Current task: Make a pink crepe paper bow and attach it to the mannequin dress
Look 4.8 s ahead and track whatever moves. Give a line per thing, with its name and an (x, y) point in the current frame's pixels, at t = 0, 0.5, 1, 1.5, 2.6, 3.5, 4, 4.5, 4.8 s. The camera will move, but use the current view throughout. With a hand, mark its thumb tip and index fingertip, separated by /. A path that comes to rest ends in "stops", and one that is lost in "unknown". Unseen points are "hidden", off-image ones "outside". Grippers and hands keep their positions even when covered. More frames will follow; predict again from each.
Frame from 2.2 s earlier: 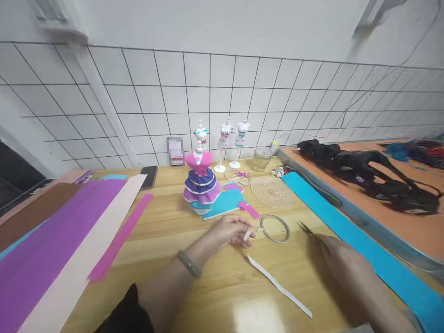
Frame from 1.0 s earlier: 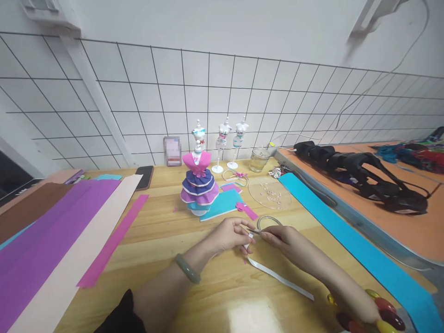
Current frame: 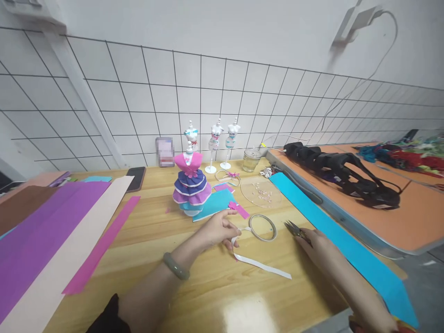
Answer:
green and yellow thread snips: (298, 232) (301, 236) (305, 241) stops
left hand: (244, 233)/(238, 213) (226, 234)/(232, 209) (239, 227)/(241, 212) (241, 228)/(244, 214) (242, 217)/(237, 201) (239, 218)/(235, 203) (187, 179)/(180, 173) (193, 173)/(175, 150) (194, 172)/(177, 148)
right hand: (296, 235)/(297, 233) (280, 233)/(275, 222) (245, 215)/(240, 216) (245, 213)/(241, 219) (243, 219)/(239, 225) (242, 218)/(240, 224) (241, 217)/(238, 216) (233, 214)/(230, 215) (232, 208)/(226, 211)

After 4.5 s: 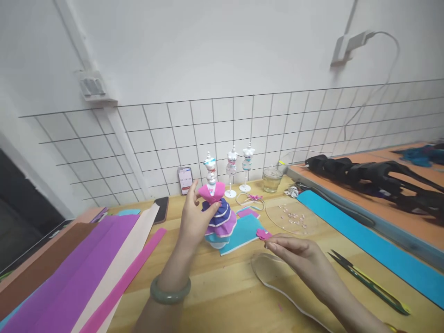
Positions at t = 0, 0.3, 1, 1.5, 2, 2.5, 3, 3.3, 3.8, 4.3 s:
left hand: (218, 202)/(199, 181) (219, 201)/(200, 179) (215, 205)/(198, 180) (205, 213)/(194, 187) (205, 215)/(193, 191) (202, 216)/(195, 205) (204, 221)/(197, 220) (203, 225)/(196, 228) (229, 247)/(222, 257) (238, 245)/(233, 240)
right hand: (267, 246)/(263, 246) (264, 239)/(258, 242) (242, 214)/(236, 213) (237, 221)/(234, 220) (239, 222)/(237, 224) (241, 222)/(238, 224) (240, 225)/(237, 227) (238, 226)/(235, 228) stops

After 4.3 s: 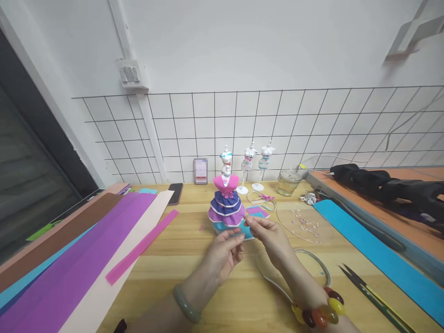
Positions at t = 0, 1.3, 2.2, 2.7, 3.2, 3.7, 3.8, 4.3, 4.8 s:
left hand: (244, 236)/(239, 232) (232, 236)/(231, 235) stops
right hand: (247, 220)/(245, 223) (235, 231)/(236, 237) (233, 229)/(234, 238) (234, 228)/(234, 239) (233, 230)/(234, 239) (236, 228)/(234, 238) (243, 228)/(243, 235) (271, 235)/(278, 245) (271, 234)/(272, 242)

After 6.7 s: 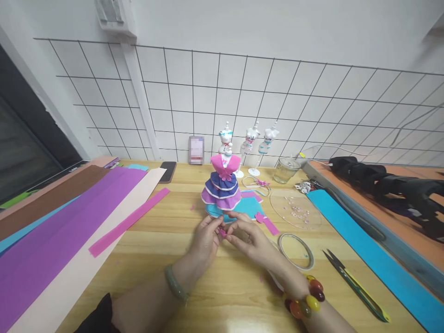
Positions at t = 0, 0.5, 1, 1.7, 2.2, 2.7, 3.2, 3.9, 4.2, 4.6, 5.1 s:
pink crepe paper flower cutout: (222, 231) (224, 228) (239, 218) (237, 223) (238, 224) (239, 227) (239, 226) (251, 220) (246, 225) (246, 227) (239, 229)
pink crepe paper flower cutout: (222, 233) (224, 230) (229, 227) (236, 223) (237, 226) (238, 229) (237, 228) (237, 232) (234, 239) (231, 246) (230, 245)
left hand: (223, 217)/(222, 220) (221, 217)/(221, 222) (230, 223)/(232, 225) (239, 226)/(240, 231) (239, 229)/(240, 239) (238, 230)/(240, 240) (237, 229)/(238, 244) (237, 230)/(229, 248) (229, 235)/(237, 238) (236, 226)/(239, 233) (242, 234)/(248, 233)
right hand: (229, 237)/(227, 238) (230, 234)/(228, 235) (244, 223)/(244, 226) (242, 230)/(240, 234) (243, 229)/(244, 237) (242, 231)/(241, 236) (242, 230)/(242, 237) (252, 221)/(253, 227) (247, 225)/(250, 232) (247, 225)/(249, 233) (242, 227)/(241, 237)

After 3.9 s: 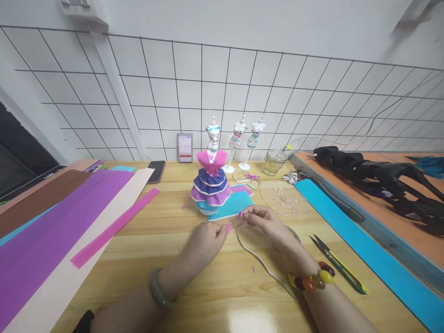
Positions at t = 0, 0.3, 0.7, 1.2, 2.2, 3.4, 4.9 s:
pink crepe paper flower cutout: (241, 215) (237, 220) (236, 221) (230, 224) (222, 226) (214, 215) (218, 213)
pink crepe paper flower cutout: (228, 228) (226, 234) (223, 241) stops
left hand: (229, 225)/(221, 243) (221, 231)/(229, 233) (227, 221)/(231, 228) (233, 228)/(239, 227) (213, 217)/(213, 215) (211, 213)/(216, 211) (218, 215)/(215, 211)
right hand: (242, 215)/(244, 221) (238, 219)/(241, 226) (238, 219)/(240, 227) (233, 221)/(233, 231) (226, 223)/(224, 224) (217, 210)/(220, 211) (253, 190)/(251, 185)

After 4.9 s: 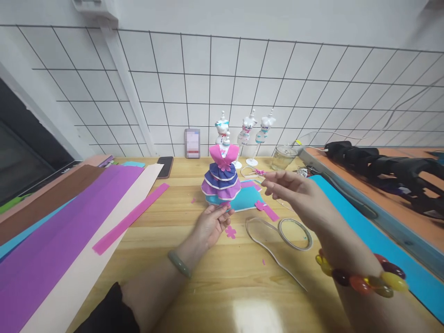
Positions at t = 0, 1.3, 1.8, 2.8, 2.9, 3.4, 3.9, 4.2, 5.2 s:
pink crepe paper flower cutout: (231, 232) (231, 232) (231, 232) (231, 232) (231, 232) (231, 232) (231, 232) (232, 231) (244, 233)
thin roll of double-sided tape: (295, 234) (295, 234) (295, 234) (295, 234) (295, 234) (294, 232) (298, 231) (301, 229) (304, 227)
left hand: (228, 209)/(225, 205) (225, 208)/(221, 205) (222, 209)/(223, 206) (226, 212)/(229, 209) (228, 214)/(231, 210) (257, 239)/(254, 239) (236, 228)/(236, 233) (232, 230)/(229, 236) (245, 230)/(246, 228)
right hand: (266, 184)/(263, 179) (221, 133)/(225, 137) (223, 133)/(225, 137) (279, 161)/(275, 153) (286, 173)/(282, 166) (305, 226)/(298, 221) unknown

